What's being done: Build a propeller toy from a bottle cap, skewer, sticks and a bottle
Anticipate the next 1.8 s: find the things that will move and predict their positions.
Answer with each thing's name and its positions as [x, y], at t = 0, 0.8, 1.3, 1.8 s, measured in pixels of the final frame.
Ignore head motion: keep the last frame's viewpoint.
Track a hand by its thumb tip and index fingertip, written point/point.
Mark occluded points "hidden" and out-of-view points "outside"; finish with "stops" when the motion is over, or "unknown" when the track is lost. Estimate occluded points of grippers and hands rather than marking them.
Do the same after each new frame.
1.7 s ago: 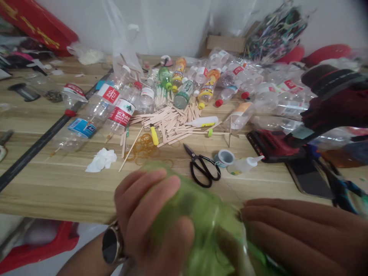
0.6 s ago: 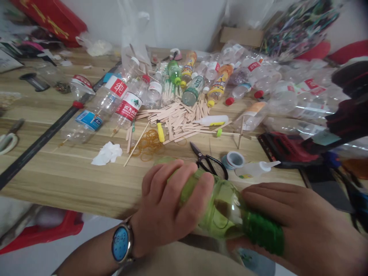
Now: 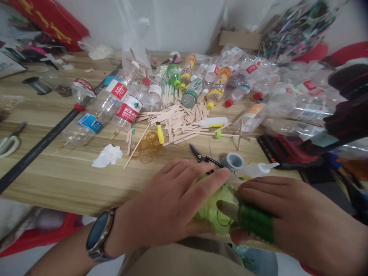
green plastic bottle: [213, 204] [198, 186] [198, 183] [194, 166]
left hand: [229, 236]/[228, 177] [198, 186]/[205, 162] [186, 177]/[205, 163] [189, 168]/[196, 147]

